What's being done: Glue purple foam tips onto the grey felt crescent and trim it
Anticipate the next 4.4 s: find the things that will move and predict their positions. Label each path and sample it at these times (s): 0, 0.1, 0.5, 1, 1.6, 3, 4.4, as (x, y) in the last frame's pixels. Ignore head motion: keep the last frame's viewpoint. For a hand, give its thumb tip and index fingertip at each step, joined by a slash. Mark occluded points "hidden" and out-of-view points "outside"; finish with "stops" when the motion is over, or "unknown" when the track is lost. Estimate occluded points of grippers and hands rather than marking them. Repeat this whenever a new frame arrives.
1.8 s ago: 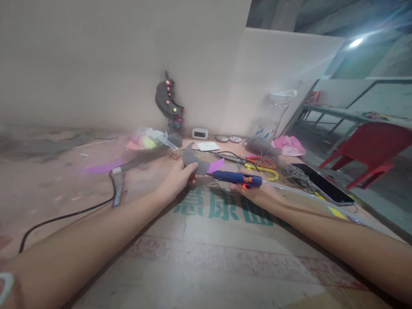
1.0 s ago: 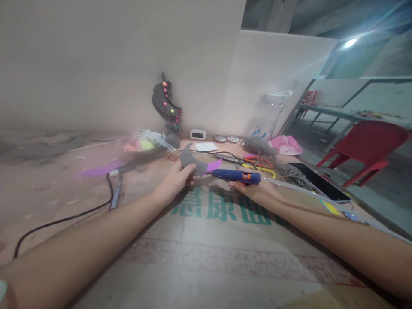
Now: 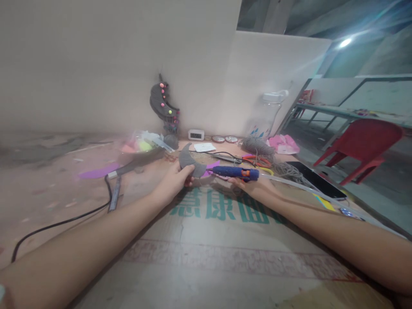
blue hot glue gun: (236, 173) (236, 173) (236, 172) (239, 167) (242, 161) (221, 138) (219, 139)

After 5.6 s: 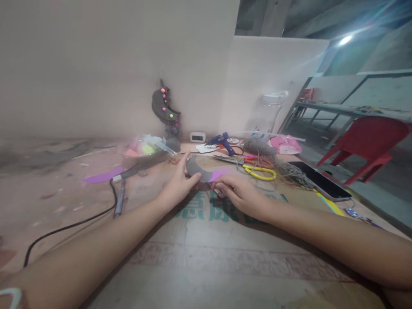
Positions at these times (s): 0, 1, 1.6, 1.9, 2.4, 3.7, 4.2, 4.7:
grey crescent with purple tip: (199, 172) (204, 171) (205, 174) (207, 178) (210, 181) (201, 171) (203, 174) (204, 175)
left hand: (203, 174)/(196, 156) (212, 185)/(203, 181) (205, 180)/(200, 178) (207, 183)/(203, 181) (209, 188)/(207, 186) (206, 170)/(207, 173) (207, 173)/(209, 176) (208, 175)/(209, 180)
right hand: (217, 184)/(215, 193) (228, 167)/(228, 172) (226, 172)/(225, 174) (225, 171)/(226, 174) (226, 171)/(226, 173) (224, 173)/(223, 174) (218, 186)/(217, 184) (218, 184)/(219, 185)

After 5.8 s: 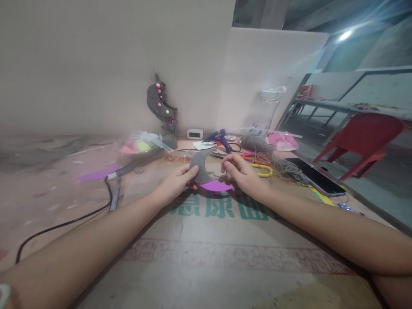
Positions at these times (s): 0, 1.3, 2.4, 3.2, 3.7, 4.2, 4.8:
left hand: (202, 167)/(201, 176) (203, 170)/(202, 179) (208, 179)/(207, 181) stops
right hand: (223, 164)/(223, 167) (215, 179)/(216, 180) stops

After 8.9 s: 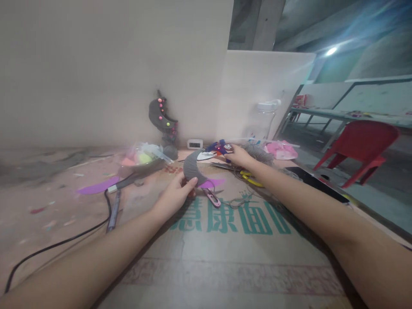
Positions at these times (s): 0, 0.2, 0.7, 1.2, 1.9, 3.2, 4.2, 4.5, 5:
blue hot glue gun: (219, 147) (218, 146) (224, 144) (239, 166) (237, 173) (235, 179) stops
right hand: (222, 157)/(226, 148) (216, 157)/(220, 154) (219, 149)/(221, 152) (231, 173)/(231, 182) (230, 178)/(227, 180) (226, 185)/(233, 187) stops

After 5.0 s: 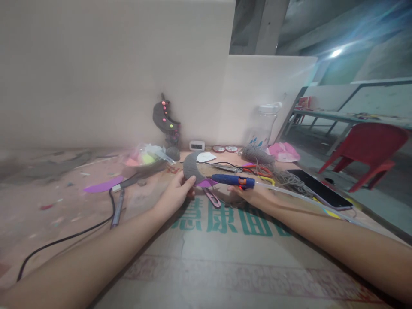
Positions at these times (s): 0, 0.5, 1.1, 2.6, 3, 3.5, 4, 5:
grey crescent with purple tip: (191, 170) (191, 170) (191, 170) (191, 170) (190, 168) (195, 173) (199, 177) (199, 176)
blue hot glue gun: (234, 180) (240, 169) (224, 149) (221, 149) stops
left hand: (199, 176)/(196, 179) (199, 176)/(197, 178) (198, 177)/(197, 179) (199, 176)/(198, 177) (198, 174)/(196, 177) (201, 179)/(199, 182) (205, 184)/(201, 188) (204, 183)/(201, 187)
right hand: (227, 186)/(233, 188) (235, 172)/(237, 182) (221, 154)/(224, 155) (221, 174)/(220, 166) (217, 183)/(216, 175) (224, 177)/(224, 179) (225, 176)/(225, 178) (222, 184)/(215, 172)

